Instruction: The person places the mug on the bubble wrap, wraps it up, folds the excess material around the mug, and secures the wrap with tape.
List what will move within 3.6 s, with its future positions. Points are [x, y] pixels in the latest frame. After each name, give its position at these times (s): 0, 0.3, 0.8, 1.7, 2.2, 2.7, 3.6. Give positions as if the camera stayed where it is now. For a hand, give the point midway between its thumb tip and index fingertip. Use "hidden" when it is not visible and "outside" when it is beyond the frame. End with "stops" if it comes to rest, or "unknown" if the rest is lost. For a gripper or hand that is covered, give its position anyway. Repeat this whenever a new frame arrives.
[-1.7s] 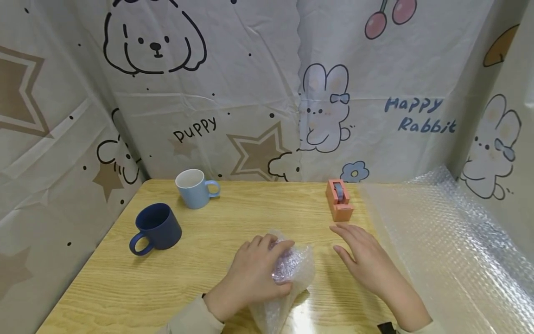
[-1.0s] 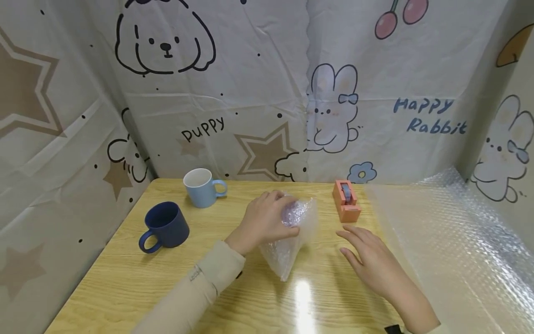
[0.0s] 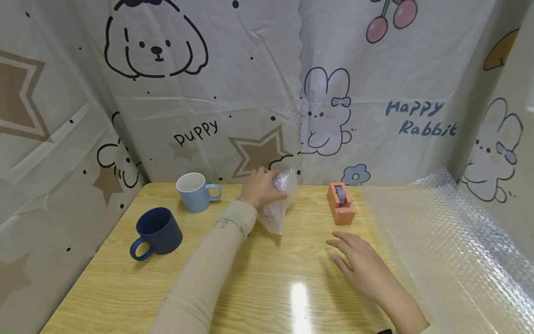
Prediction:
left hand: [276, 183] [277, 184] [268, 182] [244, 194] [214, 204] [191, 212] [190, 229]

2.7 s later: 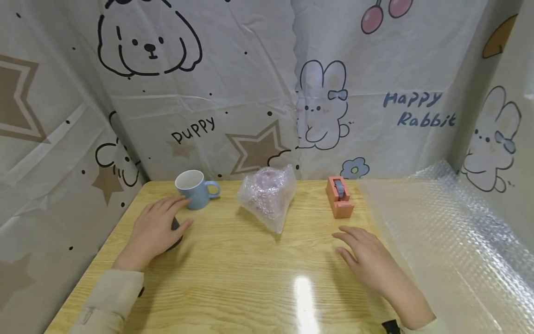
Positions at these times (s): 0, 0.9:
left hand: [190, 209] [189, 226]
right hand: [327, 240] [391, 245]

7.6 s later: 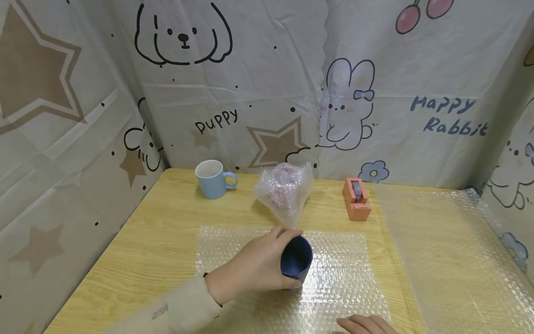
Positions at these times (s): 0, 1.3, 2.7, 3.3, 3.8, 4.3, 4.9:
dark blue mug: [295, 261] [295, 272] stops
left hand: [295, 254] [295, 265] [224, 254] [216, 256] [216, 260] [217, 263] [219, 266]
right hand: outside outside [354, 233] [348, 239] [349, 240] [344, 236] [318, 235]

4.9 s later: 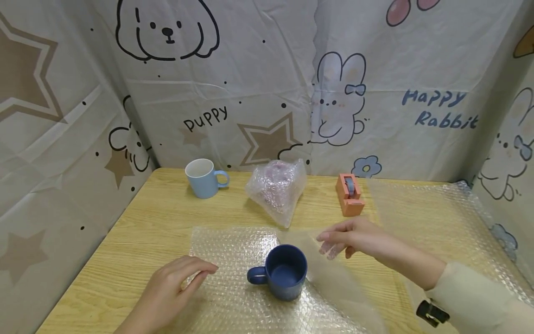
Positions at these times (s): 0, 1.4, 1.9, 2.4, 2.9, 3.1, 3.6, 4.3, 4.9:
bubble wrap sheet: [279, 282] [268, 283] [268, 283] [267, 282] [269, 282] [269, 282] [272, 280] [280, 281] [282, 281]
left hand: [210, 268] [193, 274] [175, 292] [178, 299] [185, 321] [179, 316] [205, 274] [261, 234] [278, 255]
right hand: [311, 234] [293, 274] stops

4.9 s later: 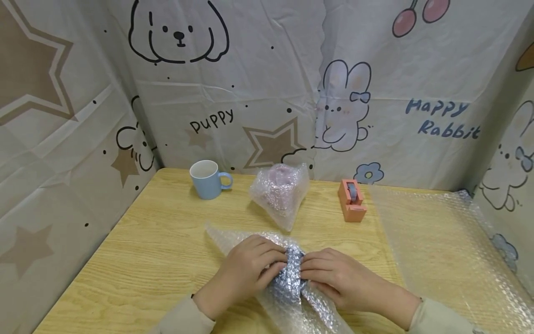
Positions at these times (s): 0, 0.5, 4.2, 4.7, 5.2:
bubble wrap sheet: [285, 282] [285, 282] [285, 278] [282, 276] [277, 272]
left hand: [281, 257] [282, 280] [279, 285] stops
right hand: [296, 276] [297, 276] outside [305, 318] [292, 251]

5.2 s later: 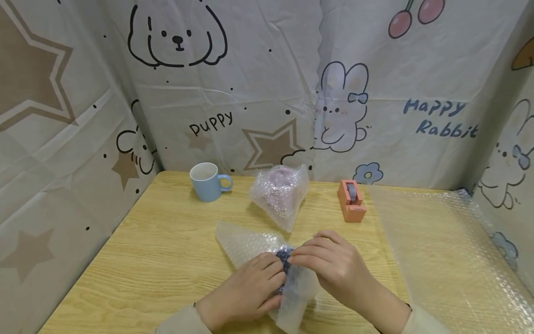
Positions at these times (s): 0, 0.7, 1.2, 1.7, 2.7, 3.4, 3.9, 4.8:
left hand: [278, 284] [274, 280] [269, 277] [291, 286] [269, 271] [208, 219] [220, 221] [223, 208]
right hand: [291, 251] [281, 241] [282, 248] [279, 248] [289, 282] stops

